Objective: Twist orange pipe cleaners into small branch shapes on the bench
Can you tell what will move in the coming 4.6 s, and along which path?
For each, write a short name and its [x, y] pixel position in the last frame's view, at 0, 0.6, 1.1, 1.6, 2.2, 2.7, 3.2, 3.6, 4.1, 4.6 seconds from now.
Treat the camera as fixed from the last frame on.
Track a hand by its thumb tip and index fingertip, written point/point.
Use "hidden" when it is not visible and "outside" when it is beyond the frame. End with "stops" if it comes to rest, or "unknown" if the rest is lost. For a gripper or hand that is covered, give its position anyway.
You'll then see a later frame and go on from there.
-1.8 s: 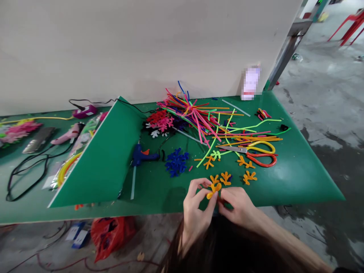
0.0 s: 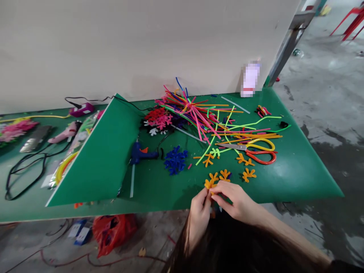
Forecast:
orange pipe cleaner branch: [210, 185] [215, 194] [215, 197] [205, 191] [216, 195] [213, 191] [205, 190] [211, 182] [213, 187] [209, 186]
left hand: [213, 191]/[214, 201] [214, 201]/[217, 210] [217, 199]/[217, 214] [208, 195]/[209, 209] [218, 200]/[215, 218] [215, 196]/[216, 209] [204, 193]/[203, 202] [213, 189]/[214, 192] [213, 194]/[215, 200] [209, 195]/[213, 197]
right hand: [216, 196]/[212, 196] [218, 202]/[225, 211] [215, 197]/[216, 197] [219, 190]/[218, 183] [227, 214]/[217, 208] [219, 196]/[213, 197] [218, 199]/[211, 198] [217, 200]/[216, 204] [223, 191]/[219, 193] [214, 186]/[218, 191]

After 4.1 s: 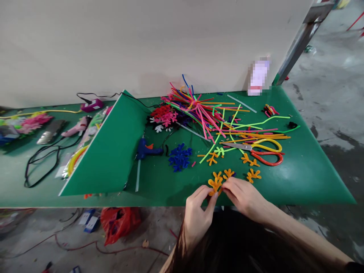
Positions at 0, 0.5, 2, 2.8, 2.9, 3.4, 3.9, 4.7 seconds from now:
orange pipe cleaner branch: [216, 186] [212, 185] [224, 208] [231, 171] [232, 162] [228, 159] stops
left hand: [216, 193]/[218, 199] [212, 194]/[216, 196] [222, 212]/[232, 228] [224, 194]/[225, 201] [217, 192]/[219, 200] [212, 191]/[218, 183] [211, 194]/[217, 185] [193, 142]/[199, 135]
right hand: [226, 191]/[222, 192] [218, 185]/[222, 191] [231, 218]/[228, 223] [233, 164]/[234, 170] [233, 157]/[233, 160] [245, 168]/[243, 163] [251, 146]/[247, 143] [262, 143]/[257, 140]

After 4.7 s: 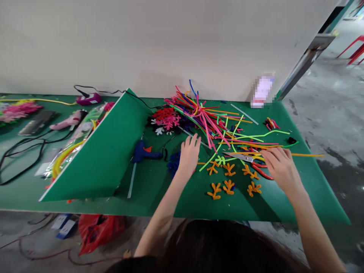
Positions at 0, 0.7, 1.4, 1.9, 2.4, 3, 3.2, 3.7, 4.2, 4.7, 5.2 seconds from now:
long orange pipe cleaner: [287, 155] [282, 192] [295, 178] [245, 198] [198, 166] [252, 202] [243, 224] [251, 241] [257, 196] [228, 201] [230, 204]
translucent glue stick: [193, 137] [197, 163] [216, 195] [211, 206] [200, 203] [206, 209] [206, 214] [208, 221] [212, 210] [217, 211] [223, 215]
left hand: [195, 150]/[201, 142] [202, 166]/[213, 160] [222, 202]/[224, 199] [215, 211]/[220, 205] [200, 206]/[207, 201] [213, 211]/[213, 209] [215, 214]/[215, 215] [217, 223]/[220, 222] [216, 214]/[217, 207] [222, 217]/[224, 220] [223, 221]/[224, 220]
right hand: [265, 157]/[260, 154] [282, 195]/[276, 187] [287, 183]/[281, 178] [244, 194]/[245, 198] [209, 170]/[205, 162] [240, 205]/[239, 208] [240, 211]/[237, 213] [249, 215]/[248, 223] [255, 198]/[246, 188] [227, 208]/[226, 208] [233, 200]/[231, 203]

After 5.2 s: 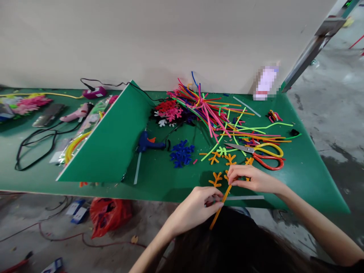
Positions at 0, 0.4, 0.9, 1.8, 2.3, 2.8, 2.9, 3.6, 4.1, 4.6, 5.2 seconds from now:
long orange pipe cleaner: [229, 188] [223, 183] [224, 169] [231, 190] [230, 189] [228, 196] [231, 210] [235, 216] [232, 173] [242, 195] [233, 186]
translucent glue stick: [223, 198] [222, 190] [214, 170] [221, 192] [219, 191] [218, 197] [223, 207] [223, 209] [228, 175] [244, 194] [236, 183]
left hand: [223, 203]/[223, 203] [220, 193]/[220, 194] [213, 173]/[213, 172] [220, 194]/[222, 198] [218, 192]/[220, 196] [217, 198]/[219, 203] [221, 207]/[221, 211] [222, 211]/[223, 217] [224, 182]/[224, 182] [233, 198]/[235, 200] [230, 191]/[229, 192]
right hand: [232, 185]/[230, 188] [228, 179]/[226, 180] [232, 174]/[224, 168] [237, 192]/[231, 193] [239, 192]/[233, 194] [237, 197]/[235, 201] [238, 203]/[237, 207] [245, 204]/[246, 210] [240, 183]/[233, 175] [250, 194]/[238, 188] [237, 192]/[226, 192]

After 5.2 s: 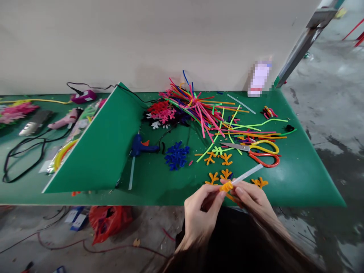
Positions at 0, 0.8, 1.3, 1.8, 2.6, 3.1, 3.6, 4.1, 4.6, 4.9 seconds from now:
long orange pipe cleaner: [227, 187] [216, 177] [228, 201] [225, 195] [216, 193] [218, 187] [221, 197] [216, 181] [227, 201] [223, 189]
translucent glue stick: [230, 185] [215, 178] [223, 198] [223, 191] [214, 189] [215, 184] [217, 193] [213, 185] [224, 197] [218, 186]
left hand: [224, 193]/[224, 194] [215, 181]/[217, 180] [221, 199]/[222, 201] [218, 194]/[225, 185] [215, 193]/[216, 200] [216, 188]/[220, 185] [218, 194]/[221, 191] [218, 183]/[216, 194] [225, 199]/[226, 204] [223, 185]/[217, 200]
right hand: [231, 194]/[221, 194] [222, 189]/[215, 178] [227, 206]/[229, 206] [223, 197]/[226, 201] [227, 196]/[227, 189] [229, 213]/[224, 219] [225, 198]/[223, 198] [225, 193]/[224, 198] [226, 209]/[233, 221] [230, 204]/[227, 204]

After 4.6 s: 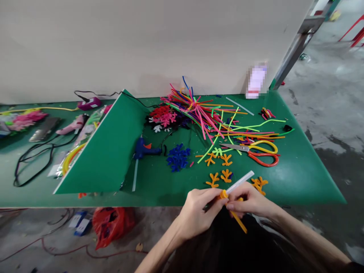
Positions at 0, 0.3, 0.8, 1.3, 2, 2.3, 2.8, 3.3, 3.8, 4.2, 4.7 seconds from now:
long orange pipe cleaner: [226, 199] [222, 187] [223, 195] [223, 200] [221, 187] [225, 196] [218, 200] [223, 203] [220, 203] [217, 198] [216, 196]
translucent glue stick: [223, 195] [217, 184] [221, 190] [219, 192] [218, 185] [220, 188] [214, 190] [219, 198] [217, 196] [214, 193] [212, 191]
left hand: [224, 197]/[225, 201] [222, 183]/[216, 197] [224, 192]/[220, 205] [223, 194]/[220, 207] [221, 184]/[219, 196] [224, 189]/[222, 201] [219, 193]/[218, 207] [224, 199]/[223, 215] [220, 198]/[222, 211] [216, 194]/[218, 209] [215, 192]/[217, 205]
right hand: [225, 206]/[232, 218] [229, 202]/[226, 202] [225, 206]/[235, 215] [233, 184]/[226, 210] [230, 201]/[231, 203] [237, 198]/[235, 226] [223, 217]/[226, 225] [225, 216]/[226, 233] [233, 207]/[233, 242] [232, 210]/[224, 206] [230, 207]/[221, 206]

